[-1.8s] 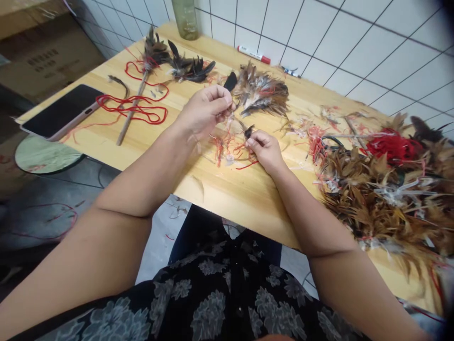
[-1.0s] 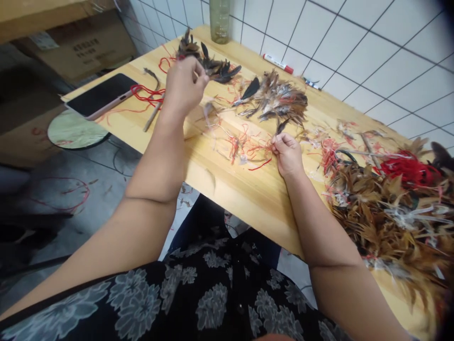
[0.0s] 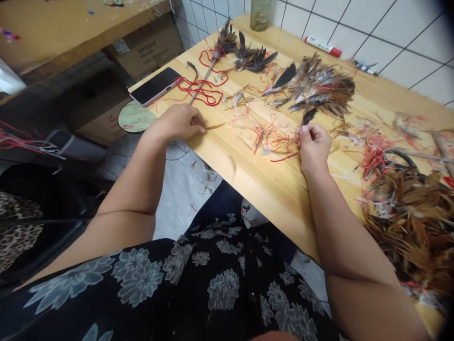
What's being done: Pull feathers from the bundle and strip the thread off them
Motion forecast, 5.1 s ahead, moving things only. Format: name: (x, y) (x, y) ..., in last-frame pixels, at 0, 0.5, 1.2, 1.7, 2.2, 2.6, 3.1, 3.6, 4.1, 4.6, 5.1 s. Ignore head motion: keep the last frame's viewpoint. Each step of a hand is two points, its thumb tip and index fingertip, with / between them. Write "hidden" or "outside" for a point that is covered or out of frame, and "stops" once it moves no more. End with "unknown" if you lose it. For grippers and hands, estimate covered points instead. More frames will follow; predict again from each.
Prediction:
small bunch of feathers: (307, 117) (310, 118) (310, 119) (304, 122) (304, 121) (307, 120) (316, 116) (315, 118) (310, 118) stops
slender brown feather: (214, 127) (255, 78) hidden hidden hidden hidden hidden hidden hidden hidden hidden
fluffy grey-brown feather: (238, 98) (238, 98) (238, 98) (238, 98) (238, 98) (238, 98) (238, 98) (238, 98) (238, 100) (263, 64) (299, 108)
left hand: (201, 133)/(202, 129) (250, 95)/(245, 89) (305, 129)/(302, 119) (302, 134)/(296, 125) (302, 131)/(297, 124) (306, 133)/(298, 130) (228, 86)/(229, 84) (233, 85)/(236, 86) (237, 99)/(231, 93) (258, 79)/(249, 80) (307, 122)/(288, 117)
right hand: (297, 118)/(297, 134) (299, 116)/(297, 133) (296, 122)/(297, 136) (295, 130)/(298, 139) (304, 122)/(299, 131) (299, 128)/(301, 138) (308, 119)/(305, 132) (308, 117)/(305, 132) (301, 120)/(301, 133) (299, 121)/(299, 133) (296, 118)/(296, 131)

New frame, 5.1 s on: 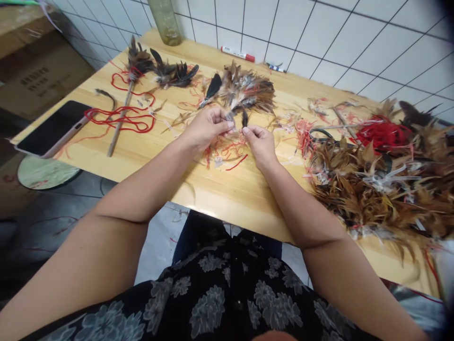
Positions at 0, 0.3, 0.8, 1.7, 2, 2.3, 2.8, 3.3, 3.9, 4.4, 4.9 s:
small bunch of feathers: (245, 119) (241, 121) (247, 124) (247, 122) (246, 123) (246, 124) (243, 126) (241, 128) (248, 124) (244, 126) (242, 128)
fluffy grey-brown feather: (231, 114) (235, 124) hidden hidden hidden hidden hidden hidden hidden hidden hidden
thin feather with thread: hidden hidden hidden hidden hidden (210, 109) (234, 130) (233, 132) (236, 128) (236, 132) (236, 138)
left hand: (244, 124)/(227, 123) (248, 133)/(231, 128) (244, 131)/(238, 127) (184, 114)/(180, 113) (181, 116)/(184, 115) (199, 111)/(205, 111) (222, 128)/(229, 130) (228, 129)/(234, 130) (225, 126)/(231, 130) (228, 129)/(233, 133) (233, 131)/(236, 137)
right hand: (234, 122)/(240, 133) (231, 127)/(237, 134) (233, 131)/(245, 139) (235, 126)/(247, 138) (237, 129)/(245, 138) (238, 132)/(243, 138) (231, 130)/(242, 141) (224, 132)/(240, 143) (232, 124)/(246, 139) (228, 127)/(244, 140) (224, 132)/(241, 142)

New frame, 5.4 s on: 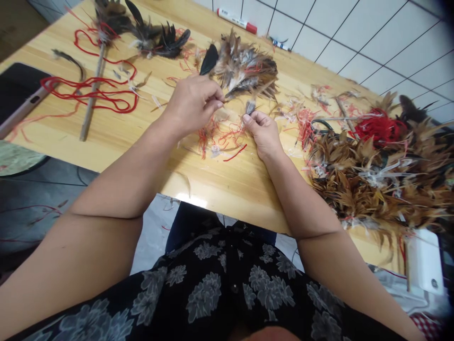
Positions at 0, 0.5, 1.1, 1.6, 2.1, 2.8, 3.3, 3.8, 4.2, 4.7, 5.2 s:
small bunch of feathers: (250, 108) (244, 111) (242, 112) (256, 105) (259, 104) (252, 106) (252, 106) (252, 107) (257, 105) (252, 106) (248, 109)
thin feather with thread: (228, 99) (237, 113) (235, 118) (229, 109) (218, 109) (220, 107) (219, 106) (231, 97) (245, 114) (243, 115) (239, 114)
left hand: (225, 106)/(221, 107) (232, 122)/(232, 120) (234, 112)/(229, 112) (233, 108)/(225, 104) (218, 107)/(215, 107) (225, 101)/(214, 100) (227, 95)/(211, 98) (231, 99)/(225, 95) (244, 122)/(239, 112) (240, 118)/(240, 117) (240, 114)/(235, 111)
right hand: (234, 107)/(248, 126) (227, 113)/(244, 128) (223, 114)/(242, 129) (239, 101)/(251, 122) (245, 96)/(257, 120) (237, 103)/(249, 123) (236, 104)/(248, 123) (239, 105)/(248, 123) (245, 100)/(253, 122) (238, 105)/(247, 123) (233, 108)/(246, 126)

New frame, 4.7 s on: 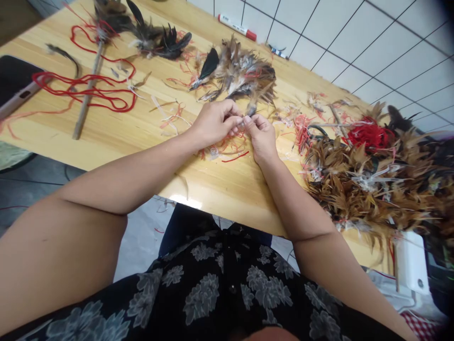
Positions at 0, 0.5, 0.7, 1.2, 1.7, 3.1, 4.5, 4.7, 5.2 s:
small bunch of feathers: (251, 110) (247, 113) (244, 115) (242, 117) (246, 115) (252, 111) (244, 116) (241, 116) (237, 113)
thin feather with thread: (242, 118) (238, 118) (236, 120) (234, 120) (232, 111) hidden hidden hidden hidden
left hand: (239, 121)/(239, 121) (239, 117)/(234, 114) (237, 123)/(234, 117) (232, 123)/(234, 117) (238, 116)/(233, 110) (226, 100)/(221, 89) (241, 123)/(234, 118) (240, 127)/(232, 122) (239, 120)/(229, 118)
right hand: (238, 108)/(246, 126) (233, 111)/(245, 129) (229, 114)/(244, 131) (227, 115)/(242, 131) (231, 115)/(244, 129) (237, 110)/(245, 126) (230, 122)/(242, 132) (233, 128)/(240, 134) (227, 123)/(234, 127)

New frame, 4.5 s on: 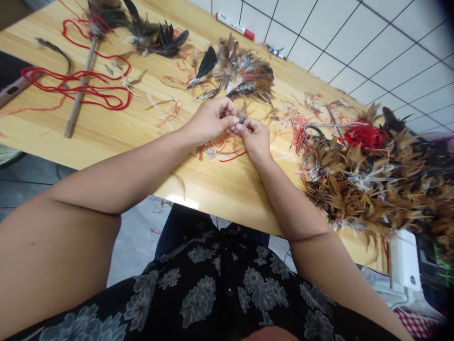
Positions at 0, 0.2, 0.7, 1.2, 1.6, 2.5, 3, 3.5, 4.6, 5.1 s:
small bunch of feathers: (242, 116) (239, 116) (235, 113) (236, 113) (244, 111) (271, 100) stops
brown and white feather tuft: hidden hidden hidden hidden hidden (227, 79) (240, 65) (268, 90) (265, 100) (255, 68)
left hand: (238, 122)/(232, 117) (238, 126)/(230, 122) (237, 120)/(227, 118) (237, 122)/(229, 121) (243, 117)/(228, 112) (224, 90)/(225, 94) (231, 78)/(228, 76) (273, 97)/(255, 98) (270, 105)/(258, 104) (252, 91)/(253, 93)
right hand: (228, 122)/(240, 132) (231, 128)/(238, 133) (225, 122)/(232, 127) (223, 122)/(234, 130) (230, 118)/(240, 128) (262, 103)/(259, 113) (264, 98)/(262, 114) (261, 98)/(260, 113) (258, 95)/(265, 119) unknown

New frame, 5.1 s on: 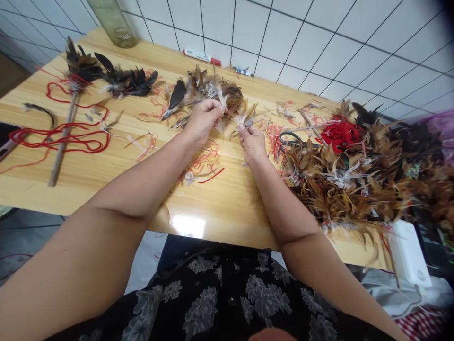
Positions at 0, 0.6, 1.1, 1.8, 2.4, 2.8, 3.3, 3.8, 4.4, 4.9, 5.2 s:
small bunch of feathers: (244, 117) (246, 118) (252, 117) (246, 116) (257, 116) (259, 117) (250, 116) (246, 116) (240, 118) (251, 115) (249, 116)
brown and white feather tuft: (220, 92) (238, 119) (240, 108) hidden hidden hidden hidden hidden hidden hidden hidden
left hand: (223, 111)/(222, 113) (234, 130)/(231, 130) (237, 123)/(231, 127) (232, 132)/(232, 134) (236, 134)/(240, 126) (234, 129)/(231, 130) (229, 133)/(228, 133) (225, 124)/(223, 127) (234, 125)/(226, 125) (241, 131)/(240, 126) (235, 123)/(233, 121)

